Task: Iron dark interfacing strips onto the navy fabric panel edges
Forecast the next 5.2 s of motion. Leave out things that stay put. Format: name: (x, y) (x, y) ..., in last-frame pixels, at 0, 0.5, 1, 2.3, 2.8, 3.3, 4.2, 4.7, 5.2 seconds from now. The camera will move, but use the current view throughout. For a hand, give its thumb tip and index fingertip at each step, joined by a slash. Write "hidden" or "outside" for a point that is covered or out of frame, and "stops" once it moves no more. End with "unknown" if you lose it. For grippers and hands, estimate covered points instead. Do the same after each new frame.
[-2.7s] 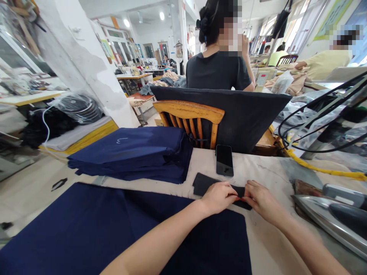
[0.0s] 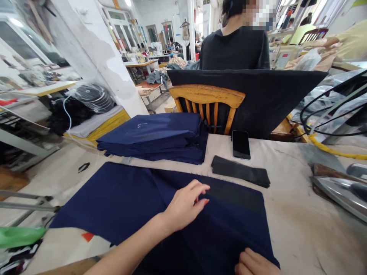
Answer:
dark interfacing strip: hidden hidden hidden (222, 147) (237, 223) (234, 202) (229, 193) stops
navy fabric panel: hidden hidden (167, 216) (162, 204) (162, 204) (162, 204) (162, 204) (162, 204) hidden
left hand: (205, 200)/(210, 190) (208, 234)/(216, 234) (232, 217)/(228, 217) (219, 145)/(219, 149) (231, 231)/(233, 222) (211, 191)/(214, 186) (196, 182)/(197, 169) (209, 243)/(217, 234) (239, 199)/(238, 201)

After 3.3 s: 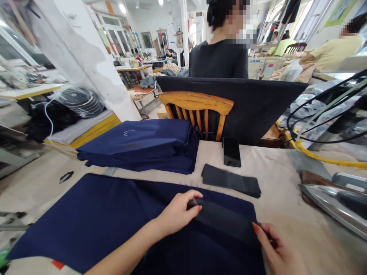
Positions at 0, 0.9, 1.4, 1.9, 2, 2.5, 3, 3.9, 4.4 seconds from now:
dark interfacing strip: (225, 218) (220, 208) (220, 208) (220, 208) (220, 208) hidden hidden hidden hidden
dark interfacing strip: hidden hidden hidden hidden hidden hidden (246, 181) (196, 262) (221, 225)
navy fabric panel: hidden hidden hidden (149, 227) (147, 223) (146, 216) stops
left hand: (200, 207)/(203, 200) (184, 196)/(186, 181) outside/(204, 262) (229, 217)/(228, 218) (232, 204)/(230, 203) (248, 182)/(246, 184) (243, 179)/(248, 182) (197, 259)/(194, 252) (202, 221)/(205, 218)

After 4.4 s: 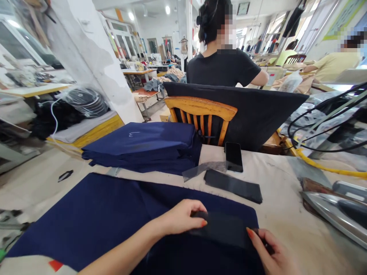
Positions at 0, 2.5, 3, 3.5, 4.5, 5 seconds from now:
dark interfacing strip: (204, 168) (211, 159) outside (229, 225) (228, 213) (228, 213)
left hand: (206, 223)/(208, 221) (211, 165)/(210, 155) outside (200, 210)/(207, 210) (191, 205)/(201, 206) (183, 231)/(199, 233)

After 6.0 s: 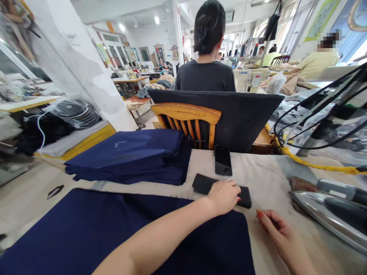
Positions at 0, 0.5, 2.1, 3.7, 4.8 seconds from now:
dark interfacing strip: hidden (239, 192) (209, 236) (212, 226) hidden
navy fabric panel: hidden hidden hidden (122, 264) (122, 255)
left hand: (239, 198)/(237, 196) (234, 188)/(238, 192) (185, 225)/(190, 220) (206, 264)/(212, 264) (208, 196)/(210, 194)
right hand: (258, 215)/(259, 223) (254, 194)/(251, 194) (245, 241)/(248, 245) (247, 274)/outside (266, 213)/(266, 210)

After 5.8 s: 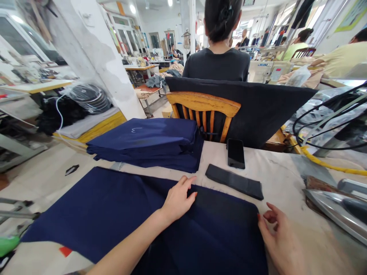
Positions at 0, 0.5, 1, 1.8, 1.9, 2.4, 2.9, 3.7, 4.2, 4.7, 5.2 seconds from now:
dark interfacing strip: hidden hidden hidden hidden (251, 180) (236, 232) (228, 221) (229, 210) (229, 210) (229, 210) hidden
left hand: (194, 192)/(197, 179) (190, 225)/(199, 219) (216, 215)/(221, 218) (246, 184)/(248, 187) (248, 179)/(248, 182) (242, 216)/(243, 221) (202, 206)/(207, 201) (190, 187)/(196, 178) (193, 241)/(205, 244) (230, 218)/(229, 219) (253, 185)/(249, 182)

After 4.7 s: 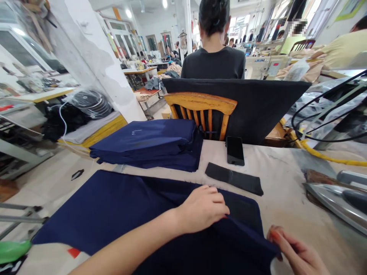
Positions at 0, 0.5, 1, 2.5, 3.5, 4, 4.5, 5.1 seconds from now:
dark interfacing strip: hidden (232, 178) (245, 179) (224, 228) (225, 205) (226, 209) (226, 209) hidden
navy fabric panel: hidden hidden hidden hidden hidden hidden (152, 227) (160, 207)
left hand: (228, 215)/(227, 215) (251, 182)/(247, 178) (243, 176)/(245, 179) (206, 223)/(210, 214) (196, 192)/(198, 181) (191, 222)/(202, 219) (225, 232)/(226, 234) (249, 173)/(250, 174)
right hand: (272, 234)/(274, 252) (270, 198)/(269, 205) (252, 196)/(248, 187) unknown

